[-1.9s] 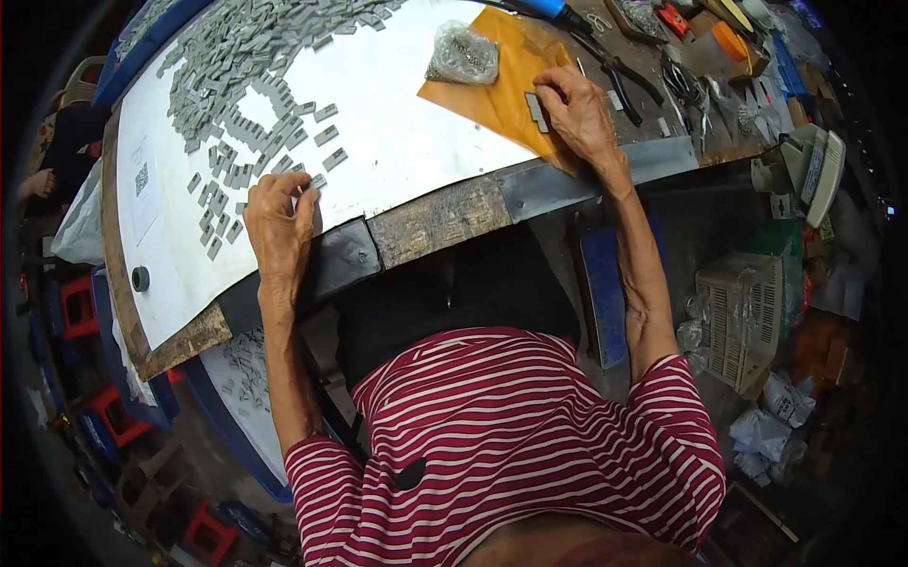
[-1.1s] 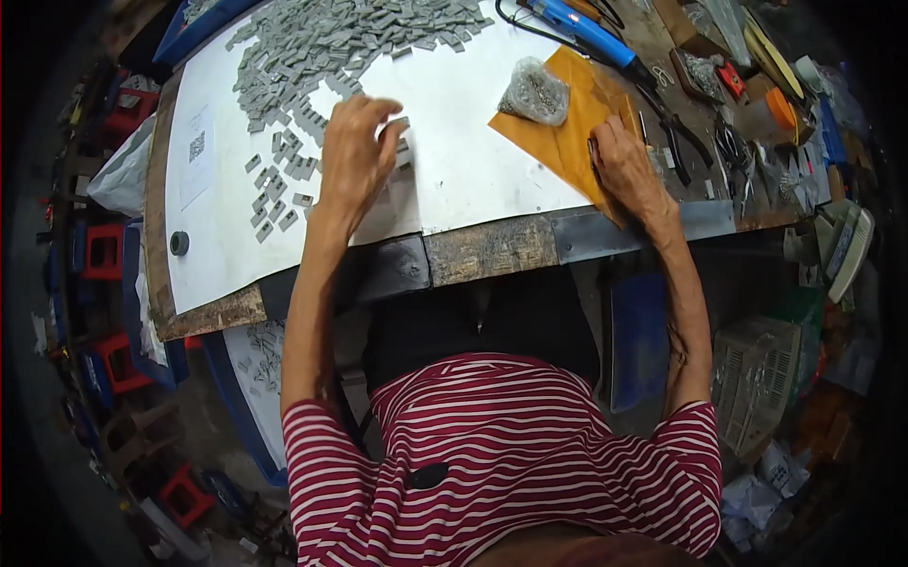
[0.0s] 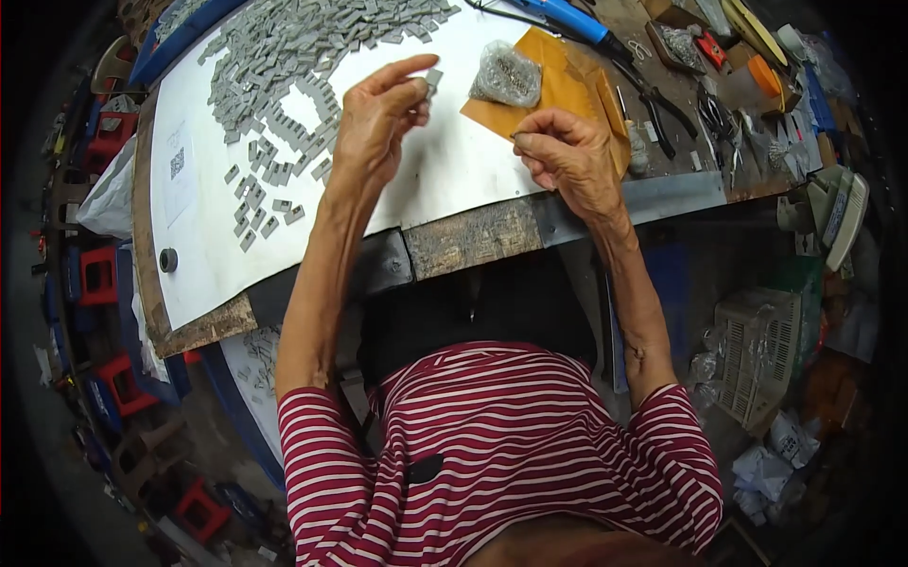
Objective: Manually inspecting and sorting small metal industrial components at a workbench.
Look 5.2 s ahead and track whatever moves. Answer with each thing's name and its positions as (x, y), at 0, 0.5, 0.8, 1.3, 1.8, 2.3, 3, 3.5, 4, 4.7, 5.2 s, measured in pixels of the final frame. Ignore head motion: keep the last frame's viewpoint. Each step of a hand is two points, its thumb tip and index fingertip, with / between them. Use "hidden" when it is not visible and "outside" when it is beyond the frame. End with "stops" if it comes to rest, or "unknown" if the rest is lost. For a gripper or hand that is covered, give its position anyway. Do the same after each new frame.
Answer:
small grey rectangular component: (431, 81) (484, 171) (484, 174) (490, 193) (491, 201) (490, 197) (485, 192) (467, 195) (437, 189) (377, 166) (369, 152)
left hand: (422, 88)/(431, 66) (471, 159)/(467, 149) (469, 166)/(469, 158) (473, 183)/(475, 183) (478, 190)/(482, 194) (475, 188)/(478, 189) (479, 203)/(474, 185) (463, 206)/(455, 190) (434, 201)/(425, 192) (373, 177)/(367, 166) (362, 163)/(357, 146)
right hand: (525, 137)/(519, 135) (508, 165)/(500, 160) (512, 175)/(504, 167) (506, 192)/(505, 182) (503, 199)/(502, 190) (500, 194)/(498, 191) (500, 181)/(495, 181) (483, 184)/(476, 181) (475, 178)/(465, 175) (510, 178)/(499, 172) (512, 184)/(502, 181)

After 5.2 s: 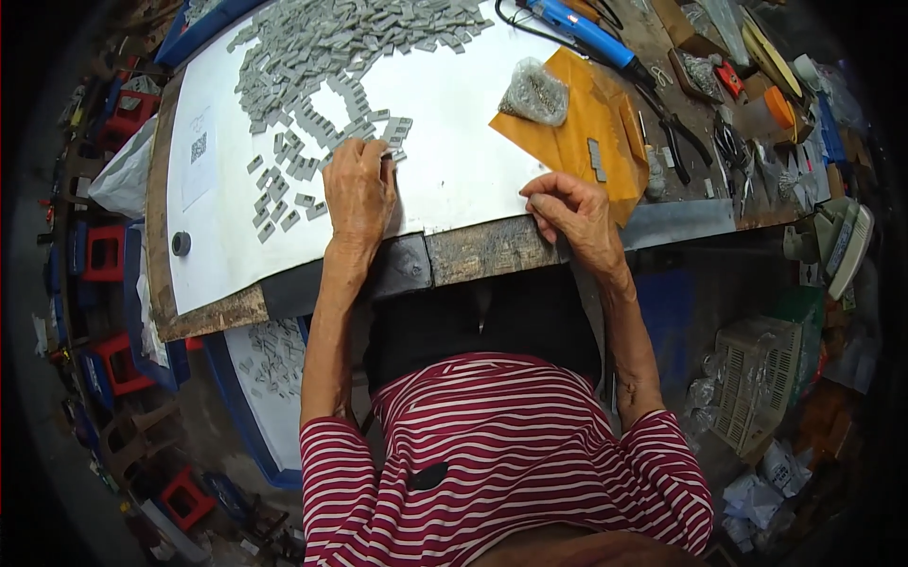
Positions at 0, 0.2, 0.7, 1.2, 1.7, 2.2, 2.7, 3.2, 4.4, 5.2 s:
small grey rectangular component: hidden hidden hidden hidden (459, 106) (467, 184) (497, 203) (504, 206) (493, 222) (512, 219)
left hand: (388, 166)/(384, 149) (399, 128)/(402, 115) (443, 41)/(458, 33) (441, 50)/(448, 40) (463, 121)/(457, 105) (469, 195)/(468, 178) (491, 202)/(497, 181) (500, 209)/(499, 190) (494, 212)/(509, 197) (507, 222)/(520, 205)
right hand: (535, 199)/(525, 196) (551, 202)/(541, 200) (573, 212)/(564, 207) (618, 166)/(609, 163) (601, 141)/(601, 136) (597, 144)/(599, 138) (597, 149)/(593, 155) (550, 182)/(542, 186) (525, 216)/(520, 212) (533, 213)/(526, 210)

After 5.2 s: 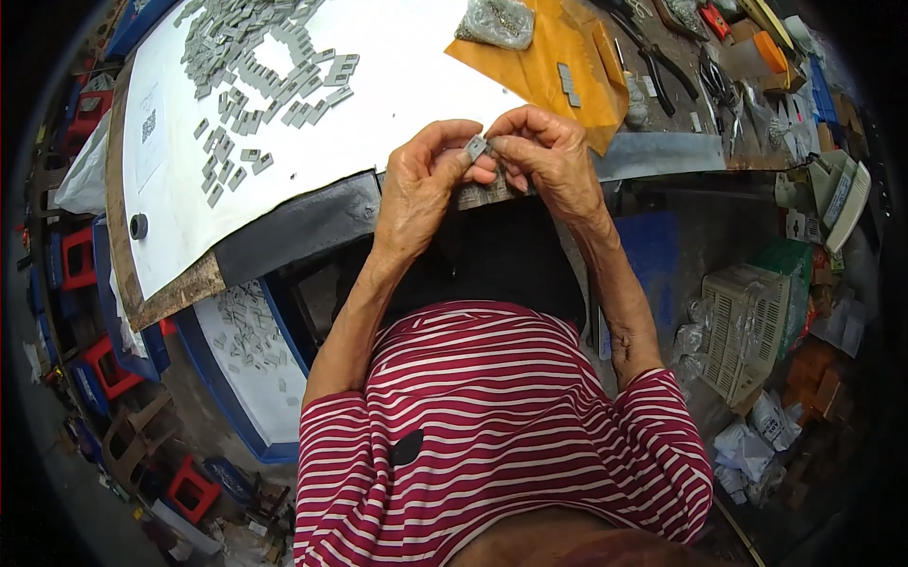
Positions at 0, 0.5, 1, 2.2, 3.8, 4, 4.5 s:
small grey rectangular component: (475, 147) (475, 151) (478, 155) (456, 125) hidden hidden hidden
left hand: (469, 150)/(484, 132) (462, 154)/(476, 145) (466, 151)/(477, 131) (449, 134)/(444, 118) outside outside outside
right hand: (499, 140)/(491, 137) (493, 150)/(489, 141) (490, 156)/(491, 151) (489, 114)/(476, 115) (515, 133)/(501, 132) (525, 138)/(510, 136) (582, 88)/(570, 84)

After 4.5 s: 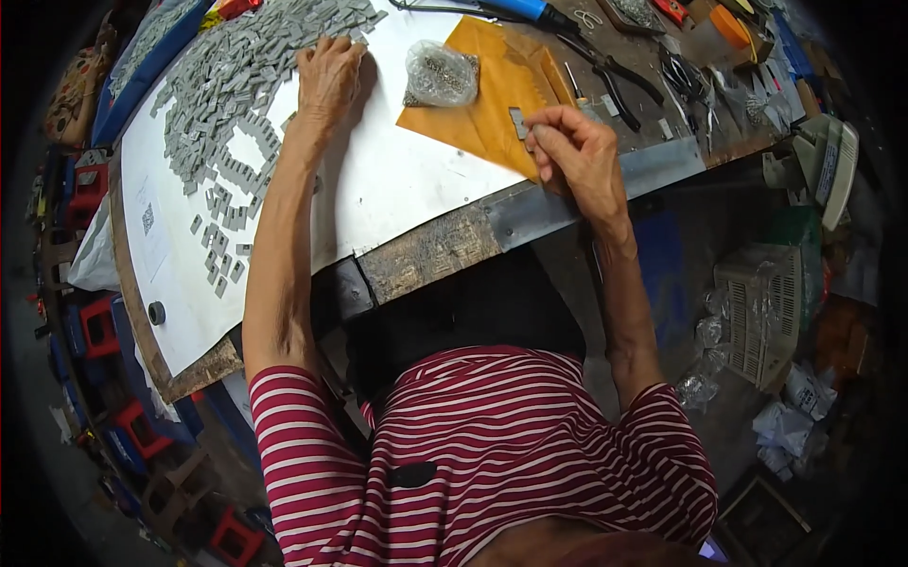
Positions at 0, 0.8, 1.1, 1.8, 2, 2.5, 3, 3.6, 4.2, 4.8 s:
small grey rectangular component: hidden hidden hidden (363, 82) (365, 99) (392, 158) (431, 198) stops
left hand: (348, 61)/(361, 47) (369, 62)/(358, 58) (373, 58)/(357, 55) (357, 91)/(359, 78) (359, 106)/(361, 99) (393, 163)/(398, 147) (420, 195)/(424, 181) (417, 196)/(425, 185) (419, 200)/(428, 192) (427, 214)/(428, 191)
right hand: (535, 132)/(523, 128) (521, 109)/(522, 103) (523, 113)/(524, 106) (529, 115)/(523, 118) (505, 131)/(497, 131) (461, 158)/(453, 157) (451, 189)/(446, 185) (450, 199)/(447, 190) (443, 206)/(442, 199) (445, 197)/(442, 195)

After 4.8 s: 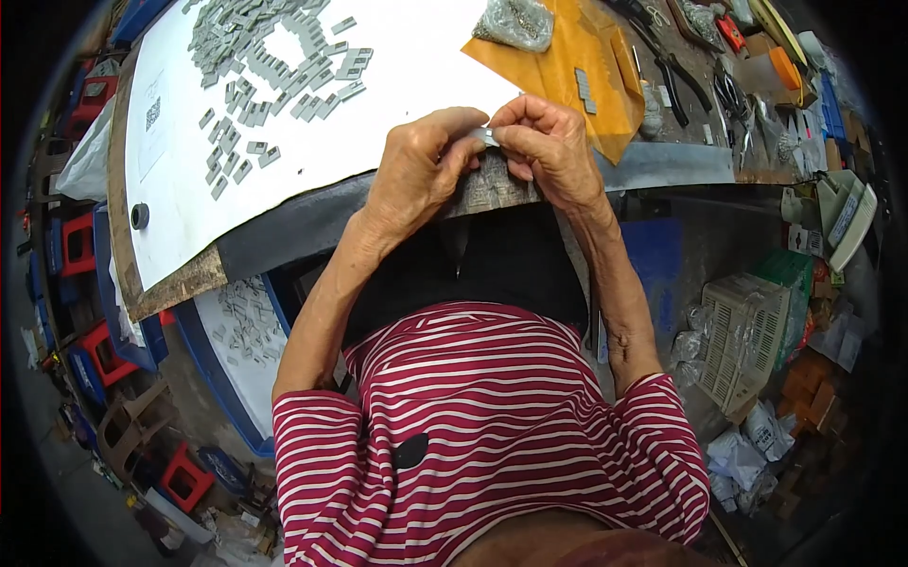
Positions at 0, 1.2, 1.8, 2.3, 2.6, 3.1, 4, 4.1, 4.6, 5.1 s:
small grey rectangular component: (484, 136) (342, 12) hidden hidden hidden hidden hidden hidden hidden hidden
small grey rectangular component: hidden hidden hidden hidden hidden hidden (435, 28) (439, 34) (464, 90) (471, 105)
left hand: (476, 144)/(481, 123) (343, 15)/(334, 12) outside outside outside (433, 9)/outside (451, 39)/(452, 20) (457, 44)/(458, 25) (477, 100)/(468, 79) (488, 118)/(483, 96)
right hand: (500, 131)/(496, 128) (497, 114)/(482, 112) (495, 121)/(481, 120) (491, 122)/(476, 120) (507, 129)/(490, 126) (574, 160)/(558, 150) (584, 73)/(587, 68) (583, 74)/(586, 68) (584, 76)/(588, 69) (593, 74)/(594, 69)

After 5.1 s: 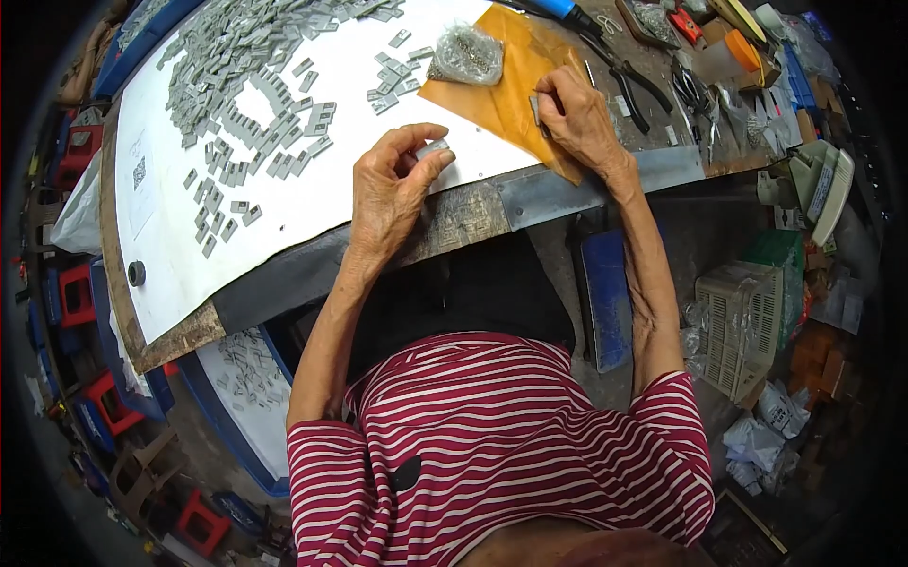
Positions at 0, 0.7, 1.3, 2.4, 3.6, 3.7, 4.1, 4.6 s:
small grey rectangular component: (433, 147) (443, 167) (445, 171) (457, 180) (462, 186) (463, 185) stops
left hand: (450, 158)/(443, 137) (448, 176)/(449, 157) (446, 180)/(446, 157) (456, 188)/(463, 169) (456, 188)/(467, 172) (456, 187)/(470, 170) (458, 189)/(473, 174) (464, 187)/(473, 168)
right hand: (549, 97)/(550, 91) (482, 149)/(472, 152) (475, 162)/(469, 157) (479, 173)/(474, 168) (479, 183)/(478, 172) (481, 182)/(480, 170) (477, 187)/(476, 171) (479, 179)/(479, 168)

